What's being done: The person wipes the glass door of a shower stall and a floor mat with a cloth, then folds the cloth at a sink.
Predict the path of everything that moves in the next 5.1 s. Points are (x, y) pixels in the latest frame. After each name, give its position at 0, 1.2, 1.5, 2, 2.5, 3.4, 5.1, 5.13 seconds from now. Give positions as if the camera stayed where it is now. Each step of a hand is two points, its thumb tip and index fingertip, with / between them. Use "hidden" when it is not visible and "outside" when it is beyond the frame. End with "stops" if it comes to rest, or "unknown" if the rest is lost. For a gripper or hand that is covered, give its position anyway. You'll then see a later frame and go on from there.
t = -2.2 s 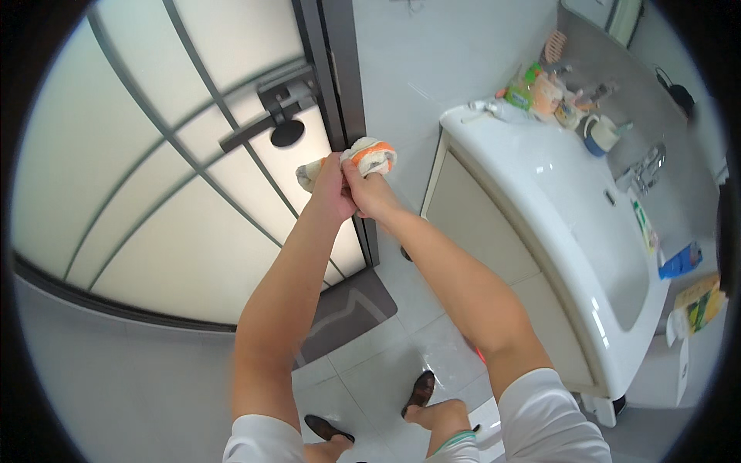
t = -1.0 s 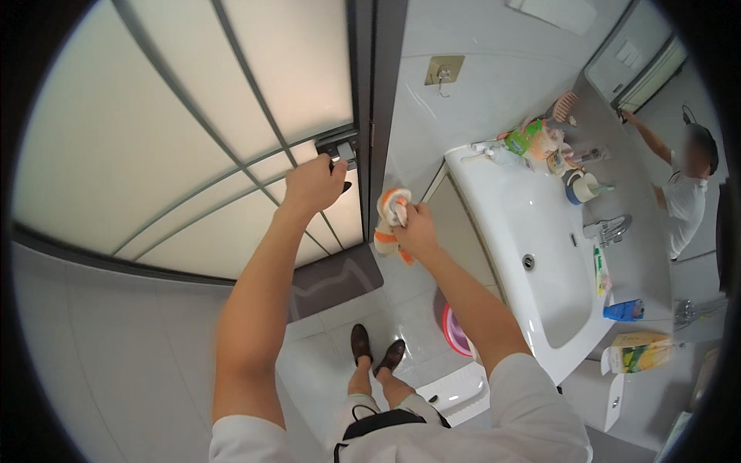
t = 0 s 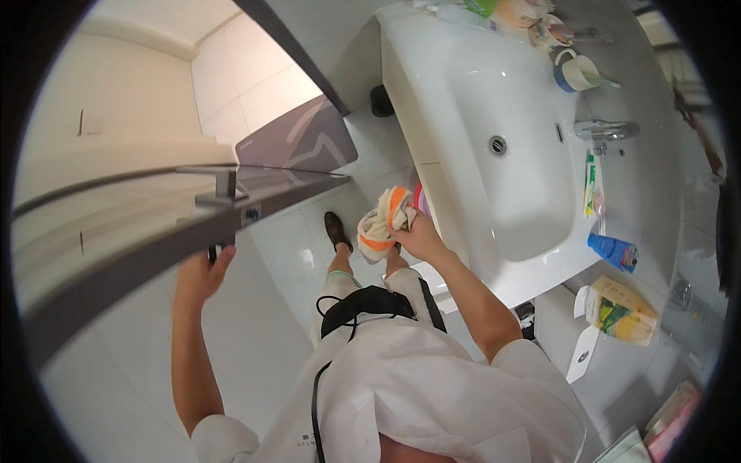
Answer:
cream cloth with orange stripes: (384, 222) (377, 260) (383, 266) (378, 260) (357, 263) (287, 215) stops
dark-framed frosted glass door: (150, 208) (175, 292) (174, 285) (167, 313) stops
left hand: (231, 247)/(223, 244) (203, 391)/(205, 385) (200, 390)/(201, 385) (237, 385)/(239, 387) (321, 299)/(320, 294) (276, 212)/(268, 207) (290, 202)/(290, 197) (287, 200)/(286, 195)
right hand: (391, 228)/(395, 209) (387, 268)/(385, 251) (392, 272)/(393, 262) (390, 265)/(392, 255) (370, 274)/(366, 258) (283, 204)/(286, 204) (297, 191)/(292, 201) (297, 190)/(291, 200)

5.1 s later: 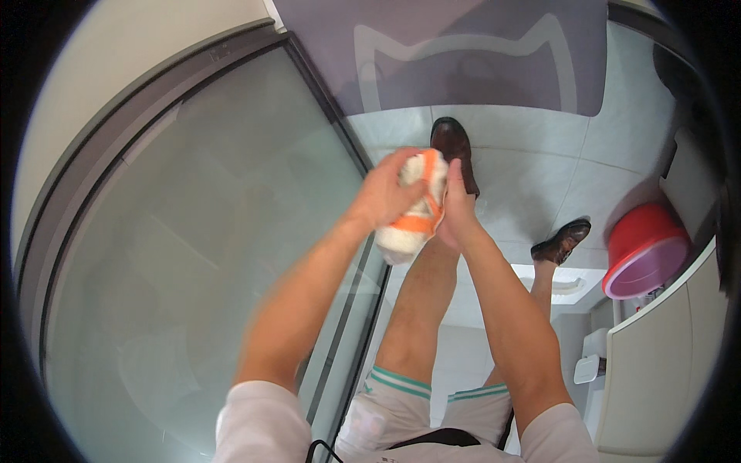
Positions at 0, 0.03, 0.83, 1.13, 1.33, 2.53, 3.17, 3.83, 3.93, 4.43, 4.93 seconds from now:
cream cloth with orange stripes: (417, 206) (409, 200) (307, 206) (230, 135) (322, 259) (342, 213) (304, 194) (302, 119) (319, 151) (280, 96) (328, 246)
left hand: (426, 185)/(418, 154) (415, 174)/(407, 143) (346, 195)/(343, 176) (266, 137)/(269, 110) (344, 247)/(340, 231) (345, 217)/(348, 185) (329, 178)/(325, 169) (329, 122)/(326, 108) (340, 156)/(337, 142) (304, 102)/(300, 87) (351, 244)/(348, 232)
right hand: (454, 160)/(420, 163) (455, 158)/(418, 160) (444, 200)/(432, 199) (440, 205)/(430, 203) (455, 218)/(446, 213) (437, 213)/(430, 202) (320, 187)/(329, 172) (348, 172)/(351, 169) (361, 178)/(362, 176) (410, 190)/(407, 191) (412, 197)/(410, 197)

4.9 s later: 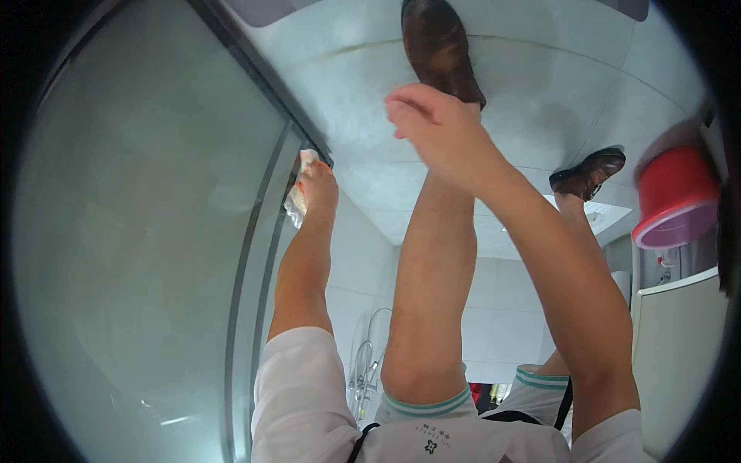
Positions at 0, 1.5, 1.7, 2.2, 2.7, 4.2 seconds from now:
cream cloth with orange stripes: (301, 189) hidden (90, 125) outside outside hidden
left hand: (329, 182)/(324, 167) (87, 425)/(66, 389) (83, 420)/(64, 383) outside/(184, 446) outside unknown

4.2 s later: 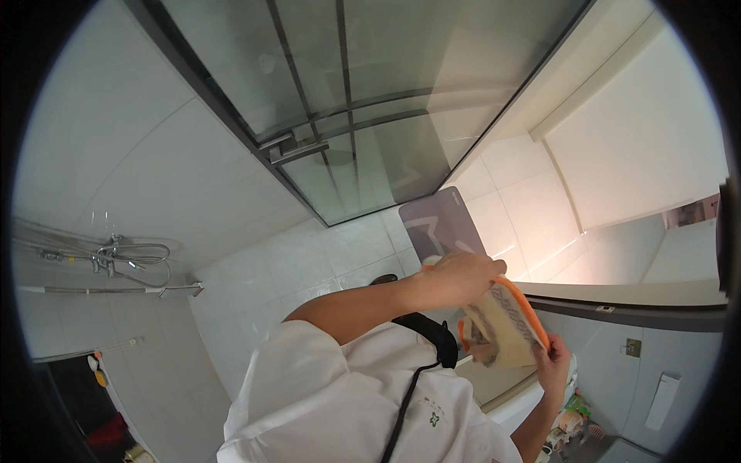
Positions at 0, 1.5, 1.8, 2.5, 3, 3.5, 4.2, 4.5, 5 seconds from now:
cream cloth with orange stripes: (500, 322) (562, 378) (593, 369) (586, 367) (613, 355) (589, 345) (581, 341) stops
dark-framed frosted glass door: (370, 81) (370, 81) (370, 81) (370, 81) (370, 81) (370, 81) (370, 81) (370, 81) (347, 118)
left hand: (488, 289)/(494, 278) (578, 357)/(581, 354) (597, 348)/(602, 358) (599, 349)/(605, 342) (625, 333)/(634, 338) (587, 335)/(600, 327) (267, 268)/(262, 275) (242, 216)/(236, 206) (281, 165)/(277, 143)
right hand: (539, 342)/(539, 341) (575, 380)/(571, 377) (601, 374)/(600, 371) (599, 369)/(602, 362) (625, 360)/(631, 359) (592, 356)/(599, 351) (488, 362)/(487, 357) (488, 349)/(488, 347) (563, 308)/(551, 295)

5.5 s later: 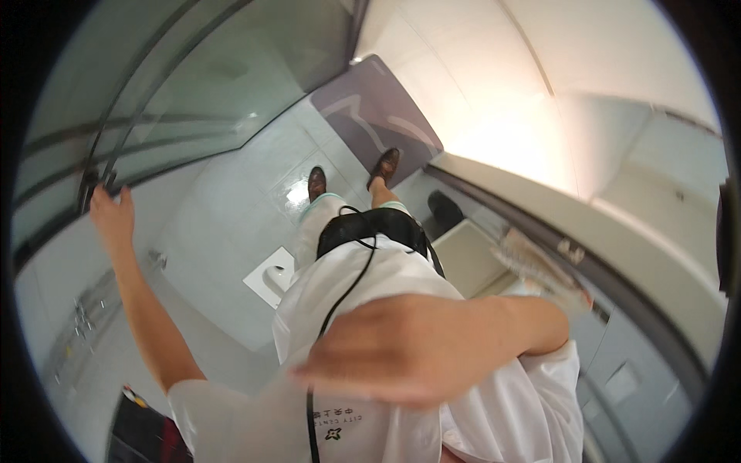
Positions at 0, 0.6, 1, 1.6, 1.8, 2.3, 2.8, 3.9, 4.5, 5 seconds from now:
dark-framed frosted glass door: (174, 75) (150, 120) (133, 112) (165, 54) (165, 54) (165, 54) (91, 34) (76, 80) (76, 88) (88, 81)
left hand: (120, 189)/(101, 184) (128, 200)/(96, 187) (140, 193)/(103, 183) (462, 217)/(466, 219) (475, 189)/(476, 190) (449, 212)/(450, 208) (444, 197)/(443, 194) (438, 173)/(438, 169) (429, 198)/(427, 194) (472, 143)/(467, 141)
right hand: (366, 394)/(315, 374) (406, 198)/(378, 192) (363, 129)/(347, 130) (357, 78)/(347, 85) (306, 102)/(299, 107) (143, 164)/(134, 167) (123, 173)/(111, 159) (117, 190)/(116, 173) (113, 187)/(117, 167) (109, 190)/(110, 172)

